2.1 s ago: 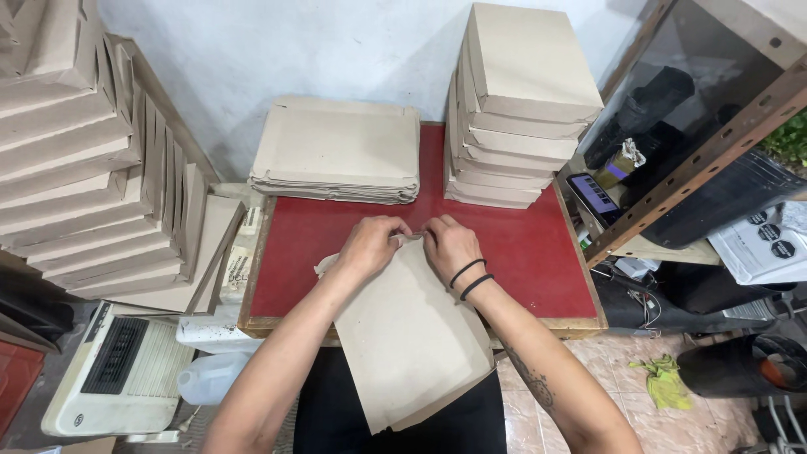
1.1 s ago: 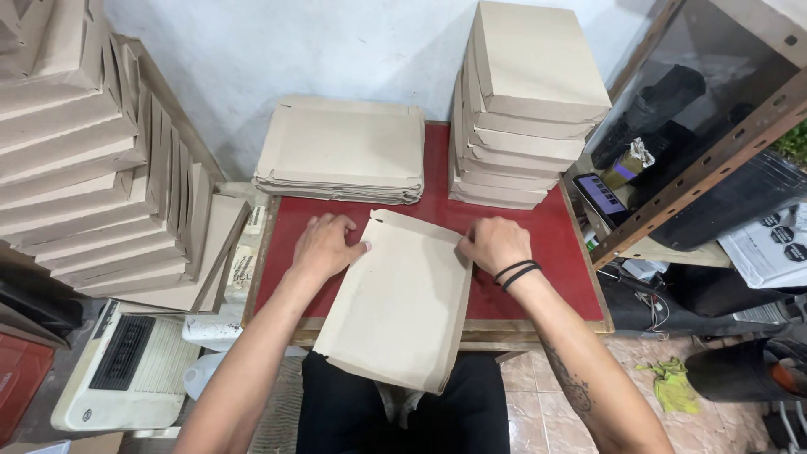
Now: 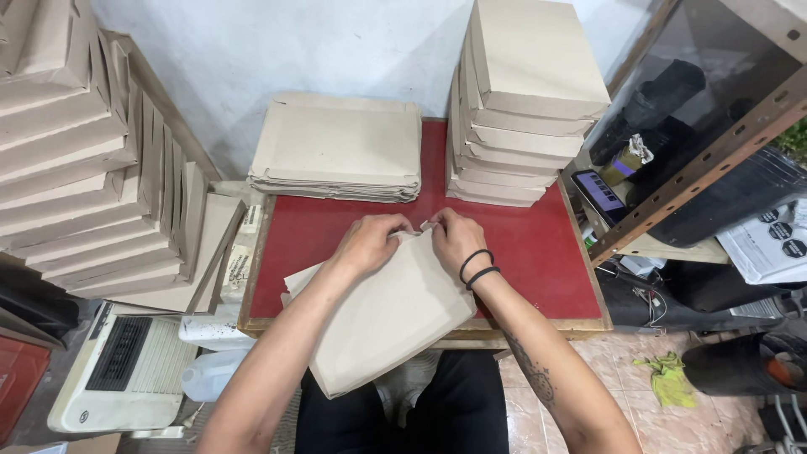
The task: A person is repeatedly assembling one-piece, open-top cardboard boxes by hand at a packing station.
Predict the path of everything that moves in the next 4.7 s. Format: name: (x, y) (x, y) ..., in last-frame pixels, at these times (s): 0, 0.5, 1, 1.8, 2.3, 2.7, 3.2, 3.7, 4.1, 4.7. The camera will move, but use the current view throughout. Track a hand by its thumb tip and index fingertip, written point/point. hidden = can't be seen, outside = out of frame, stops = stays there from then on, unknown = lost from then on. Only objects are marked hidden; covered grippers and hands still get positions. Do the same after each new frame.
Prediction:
cardboard box lid tray: (382, 309) (381, 316) (409, 294) (406, 260) (394, 250) (423, 242) (392, 248) (362, 199) (353, 151) (353, 151)
cardboard box base tray: (338, 140) (338, 140) (338, 140) (338, 140) (338, 140) (341, 135) (335, 96) (355, 140) (407, 257) (448, 294)
left hand: (397, 238)/(411, 231) (402, 238)/(411, 232) (382, 240)/(387, 225) (341, 188)/(342, 172) (337, 173)/(340, 172) (331, 173)/(337, 172) (299, 122)/(315, 111) (326, 182)/(337, 173) (404, 324)/(405, 323) (380, 276)/(365, 252)
right hand: (438, 226)/(434, 223) (425, 236)/(426, 233) (458, 222)/(458, 218) (431, 249)/(426, 235) (426, 246)/(421, 232) (466, 219)/(466, 203) (465, 224)/(460, 220) (429, 176)/(432, 172) (492, 209)/(493, 203) (513, 254)/(512, 243)

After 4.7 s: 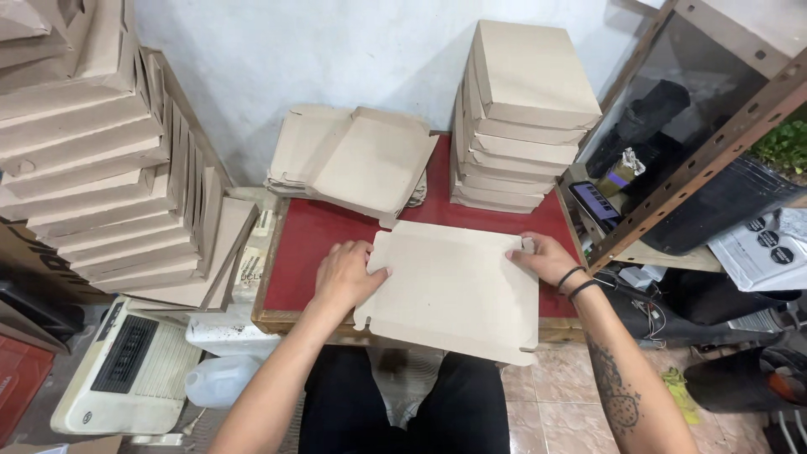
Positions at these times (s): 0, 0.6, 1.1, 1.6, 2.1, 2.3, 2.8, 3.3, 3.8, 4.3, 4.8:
cardboard box base tray: (449, 289) (444, 295) (443, 296) (432, 315) (421, 324) (422, 325) (424, 324) (417, 319) (388, 314) (388, 308) (386, 307)
left hand: (384, 272)/(370, 250) (397, 220)/(391, 228) (359, 214)/(355, 229) (396, 238)/(404, 223) (408, 235)/(421, 232) (412, 234)/(422, 231) (407, 235)/(414, 218) (379, 263)/(374, 246) (400, 240)/(410, 230) (410, 236)/(422, 233) (412, 237)/(421, 232)
right hand: (511, 256)/(511, 246) (445, 248)/(450, 226) (443, 241)/(441, 227) (436, 235)/(432, 224) (440, 227)/(434, 223) (438, 236)/(433, 232) (439, 235)/(439, 232) (474, 253)/(475, 247) (431, 234)/(426, 225) (441, 232)/(438, 228) (430, 239)/(434, 235)

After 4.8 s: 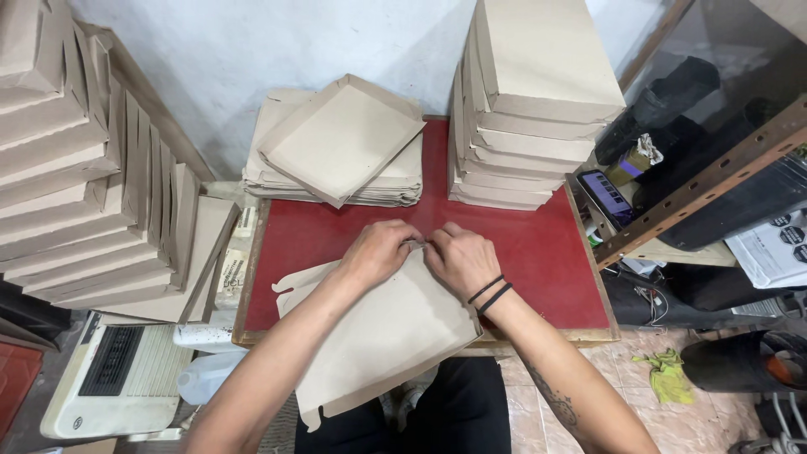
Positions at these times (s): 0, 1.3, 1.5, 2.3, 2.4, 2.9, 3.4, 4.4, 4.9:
cardboard box base tray: (382, 327) (416, 334) (413, 333) (413, 339) (412, 340) (405, 322) (377, 319) (381, 318) (393, 311)
left hand: (409, 245)/(420, 240) (382, 266)/(387, 242) (383, 257)/(397, 239) (400, 248)/(410, 244) (400, 247)/(410, 243) (362, 252)/(362, 224) (374, 240)/(381, 234) (400, 244)/(411, 239) (393, 240)/(401, 225)
right hand: (429, 249)/(433, 242) (436, 246)/(433, 233) (437, 242)/(434, 230) (428, 246)/(430, 243) (426, 250)/(428, 247) (460, 249)/(460, 243) (453, 278)/(448, 260) (424, 246)/(424, 244) (442, 239)/(436, 231)

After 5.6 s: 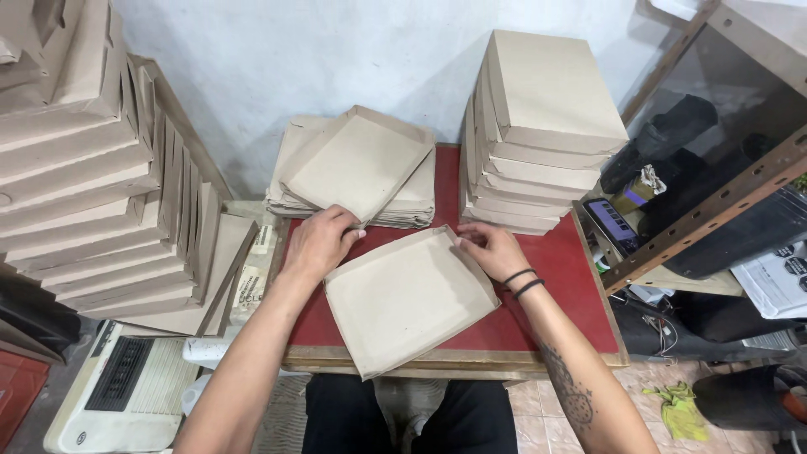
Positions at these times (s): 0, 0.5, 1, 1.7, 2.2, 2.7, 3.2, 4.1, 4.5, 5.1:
cardboard box lid tray: (358, 163) (377, 172) (430, 178) (516, 234) (485, 291) (489, 310) (491, 313) (479, 309) stops
cardboard box base tray: (411, 300) (410, 307) (429, 319) (436, 320) (454, 347) (464, 370) hidden hidden hidden hidden
left hand: (358, 233)/(358, 227) (377, 252)/(376, 250) (402, 297)/(401, 291) (384, 391)/(397, 382) (430, 382)/(437, 378) (445, 378)/(446, 371) (440, 363)/(417, 342) (401, 340)/(407, 313) (401, 353)/(402, 327) (418, 339)/(414, 319)
right hand: (459, 243)/(457, 229) (457, 249)/(451, 235) (505, 198)/(503, 194) (589, 278)/(587, 264) (551, 329)/(537, 312) (533, 370)/(530, 343) (536, 376)/(515, 361) (516, 384)/(499, 362) (516, 385)/(498, 363) (489, 417)/(500, 362)

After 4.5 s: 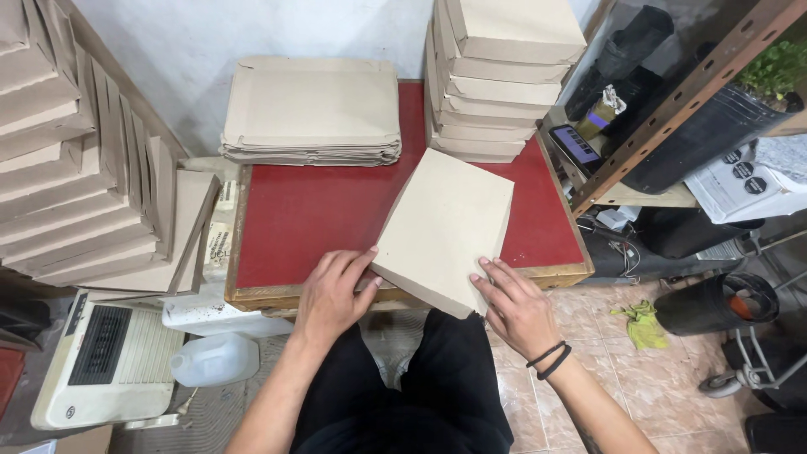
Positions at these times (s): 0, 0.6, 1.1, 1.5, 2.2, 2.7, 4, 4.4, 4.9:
cardboard box lid tray: (446, 230) (445, 234) (439, 232) (441, 237) (443, 237) (438, 239) (467, 245) (468, 239) (482, 189)
left hand: (376, 280)/(374, 255) (391, 264)/(386, 247) (428, 217)/(410, 179) (432, 224)/(413, 183) (430, 232)/(413, 187) (424, 228)/(407, 193) (404, 298)/(414, 256) (427, 305)/(428, 285) (428, 272)/(417, 239)
right hand: (487, 298)/(470, 280) (464, 329)/(472, 280) (470, 308)/(468, 275) (462, 264)/(469, 234) (448, 216)/(462, 187) (465, 313)/(467, 277) (464, 320)/(473, 279) (499, 317)/(507, 277) (521, 278)/(536, 240)

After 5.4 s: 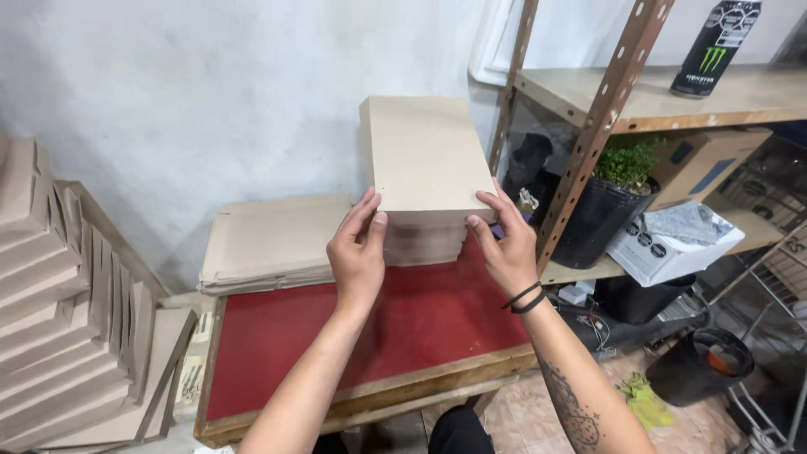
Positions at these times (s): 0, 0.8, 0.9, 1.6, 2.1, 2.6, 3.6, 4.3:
cardboard box lid tray: (426, 154) (421, 132) (421, 133) (425, 139) stops
left hand: (382, 216)/(378, 197) (392, 172)/(392, 154) (392, 174)/(390, 156) (274, 286)/(269, 271) (262, 288)/(268, 279) (258, 284)/(257, 285) (265, 279)/(259, 276) (268, 276)/(272, 278)
right hand: (472, 217)/(481, 191) (470, 172)/(470, 149) (469, 175)/(472, 149) (438, 308)/(434, 295) (445, 308)/(441, 298) (445, 310)/(441, 300) (438, 326)/(433, 310) (438, 324)/(435, 307)

